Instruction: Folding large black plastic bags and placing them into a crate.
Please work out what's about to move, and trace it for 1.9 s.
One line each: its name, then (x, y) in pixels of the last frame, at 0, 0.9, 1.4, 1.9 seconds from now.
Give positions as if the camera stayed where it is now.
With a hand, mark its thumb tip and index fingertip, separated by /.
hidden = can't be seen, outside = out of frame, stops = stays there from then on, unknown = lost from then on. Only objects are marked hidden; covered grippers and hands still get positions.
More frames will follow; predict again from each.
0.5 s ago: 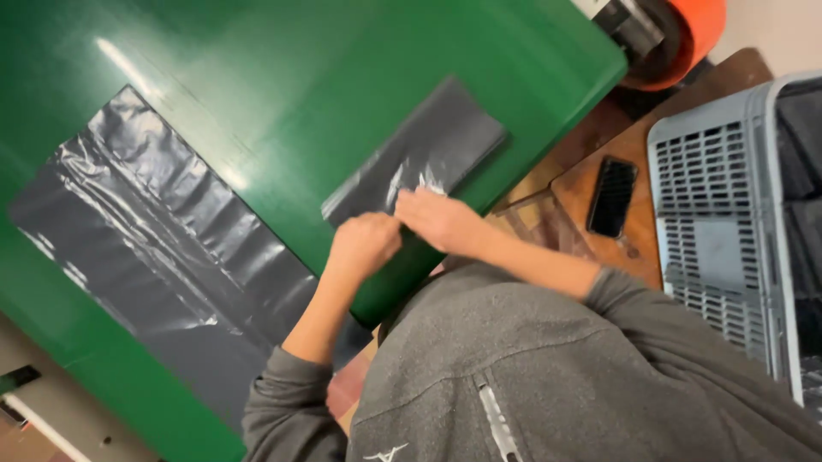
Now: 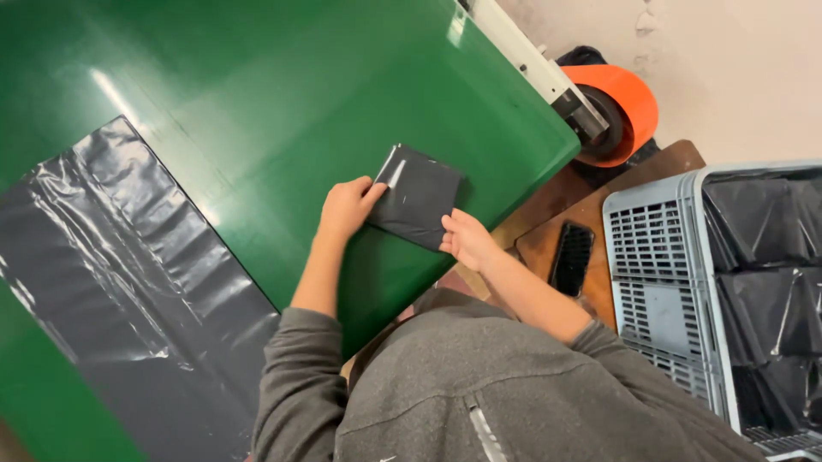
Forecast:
small folded black plastic bag: (415, 195) (337, 257) (234, 308) (234, 308)
large black plastic bag: (135, 295) (135, 295) (135, 297) (75, 314)
left hand: (381, 183)/(373, 189) (328, 331)/(281, 301) (209, 410)/(163, 392) (85, 414)/(75, 408)
right hand: (445, 217)/(438, 211) (362, 260)/(356, 208) (293, 363)/(256, 343) (265, 310)/(255, 300)

